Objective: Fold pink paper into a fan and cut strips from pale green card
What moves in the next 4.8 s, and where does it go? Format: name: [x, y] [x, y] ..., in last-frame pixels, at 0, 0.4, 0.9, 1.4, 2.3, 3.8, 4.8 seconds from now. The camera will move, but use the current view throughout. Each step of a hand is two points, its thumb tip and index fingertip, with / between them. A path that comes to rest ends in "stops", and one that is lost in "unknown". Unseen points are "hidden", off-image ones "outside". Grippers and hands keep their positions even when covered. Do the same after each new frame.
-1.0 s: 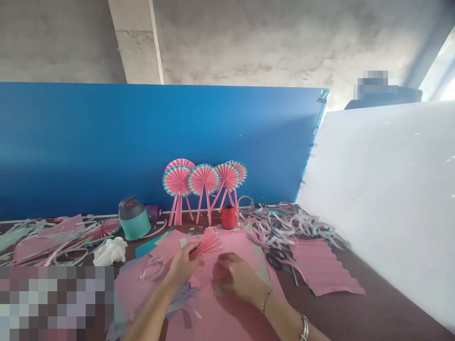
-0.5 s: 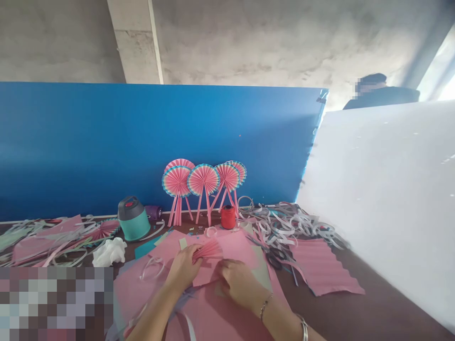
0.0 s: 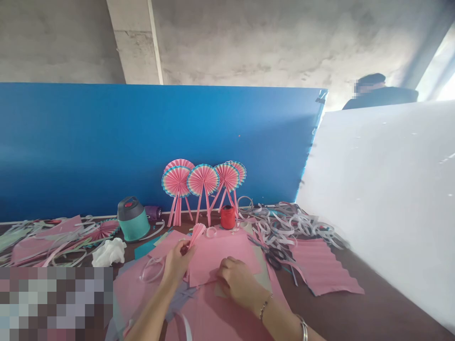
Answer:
pleated pink paper: [193, 240] [196, 256] [194, 266] stops
left hand: [193, 246]/[192, 246] [196, 258]/[193, 247] [195, 261]/[191, 253] [199, 261]/[193, 252] stops
right hand: [221, 281]/[220, 283] [214, 287]/[215, 290] [212, 294]/[209, 293] stops

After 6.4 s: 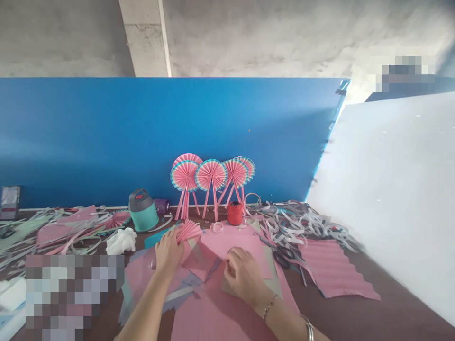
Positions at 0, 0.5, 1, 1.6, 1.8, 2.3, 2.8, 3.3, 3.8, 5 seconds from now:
pleated pink paper: [181, 235] [183, 240] [183, 239] [197, 240] [195, 243] [180, 243] stops
small flat pink sheet: [231, 253] [223, 250] [226, 252] [218, 253] [211, 254] [208, 253] [203, 251] [199, 249] stops
pale green card: [255, 277] [255, 277] [255, 277] [255, 277] [251, 276] [250, 277] [237, 260] stops
large pink sheet: [233, 317] [233, 317] [233, 317] [233, 317] [233, 317] [233, 317] [233, 317] [240, 309] [242, 302] hidden
left hand: [178, 241]/[183, 231] [196, 250]/[205, 228] [182, 244]/[180, 230] [193, 244]/[198, 232] [193, 249]/[199, 239] [225, 270]/[236, 256] [225, 268]/[230, 254] [224, 268]/[229, 254] [222, 267]/[227, 254] [218, 262]/[225, 252]
right hand: [230, 264]/[227, 267] [231, 254]/[225, 259] [230, 278]/[221, 276] [223, 270]/[212, 255] [233, 294]/[228, 254] [246, 335]/[230, 308] [241, 327]/[234, 317] [239, 318]/[241, 323] [247, 312]/[251, 317] [286, 284]/[289, 296]

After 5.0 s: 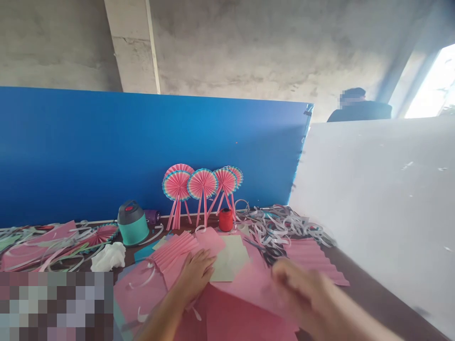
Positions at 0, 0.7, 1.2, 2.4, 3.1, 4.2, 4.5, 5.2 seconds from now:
large pink sheet: [252, 284] [232, 271] [233, 261] [228, 259] [229, 262] [232, 265] stops
right hand: [273, 276]/[275, 286] [220, 315]/[218, 313] [226, 256]/[222, 260] [232, 248]/[246, 261] [234, 247]/[239, 259] [237, 245]/[242, 256] [235, 248]/[242, 259] [236, 245]/[246, 257]

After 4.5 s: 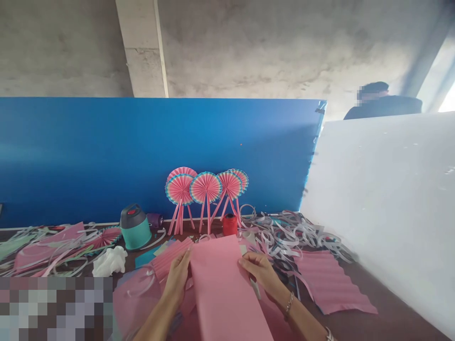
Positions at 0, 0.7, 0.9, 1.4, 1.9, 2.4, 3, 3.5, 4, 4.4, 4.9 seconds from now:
large pink sheet: [225, 291] [228, 289] [232, 286] [226, 269] [226, 261] [227, 256] [232, 252] [231, 259] [221, 267] [224, 282] [228, 294]
right hand: [238, 259]/[246, 272] [240, 256]/[251, 270] [242, 252]/[252, 266] [243, 249]/[254, 267] [242, 253]/[250, 265] [244, 251]/[248, 262] [248, 247]/[250, 258] [247, 247]/[245, 257] [245, 254]/[247, 265] [241, 255]/[246, 269] [238, 263]/[250, 277]

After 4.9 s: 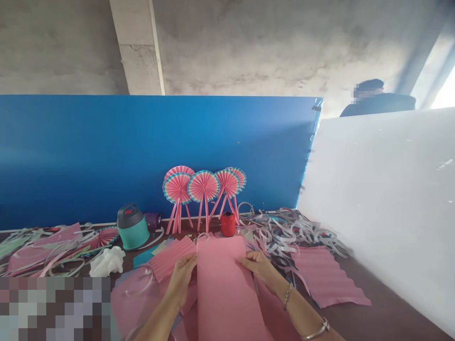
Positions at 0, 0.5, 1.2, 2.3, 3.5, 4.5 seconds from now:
large pink sheet: [227, 291] [226, 292] [226, 292] [229, 293] [237, 299] [229, 295]
left hand: [203, 252]/[209, 262] [203, 253]/[208, 267] [203, 252]/[204, 267] [205, 254]/[202, 270] [208, 267]/[197, 280] [207, 259]/[208, 253]
right hand: [236, 261]/[249, 273] [239, 255]/[247, 269] [238, 255]/[251, 269] [243, 251]/[247, 267] [250, 245]/[253, 254] [236, 259]/[235, 263]

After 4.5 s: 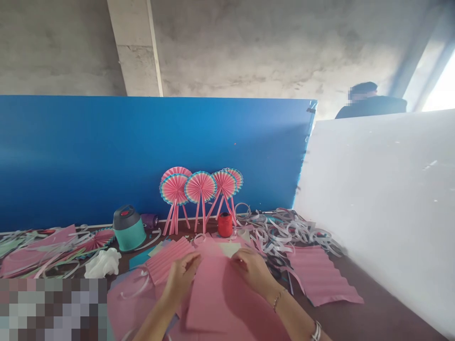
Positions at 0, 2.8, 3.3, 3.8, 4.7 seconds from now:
large pink sheet: [224, 296] [233, 296] [233, 296] [233, 296] [231, 302]
left hand: [203, 260]/[204, 254] [194, 291]/[213, 272] [199, 293]/[216, 288] [204, 279]/[215, 268] [218, 300]/[225, 283]
right hand: [232, 260]/[232, 263] outside unknown

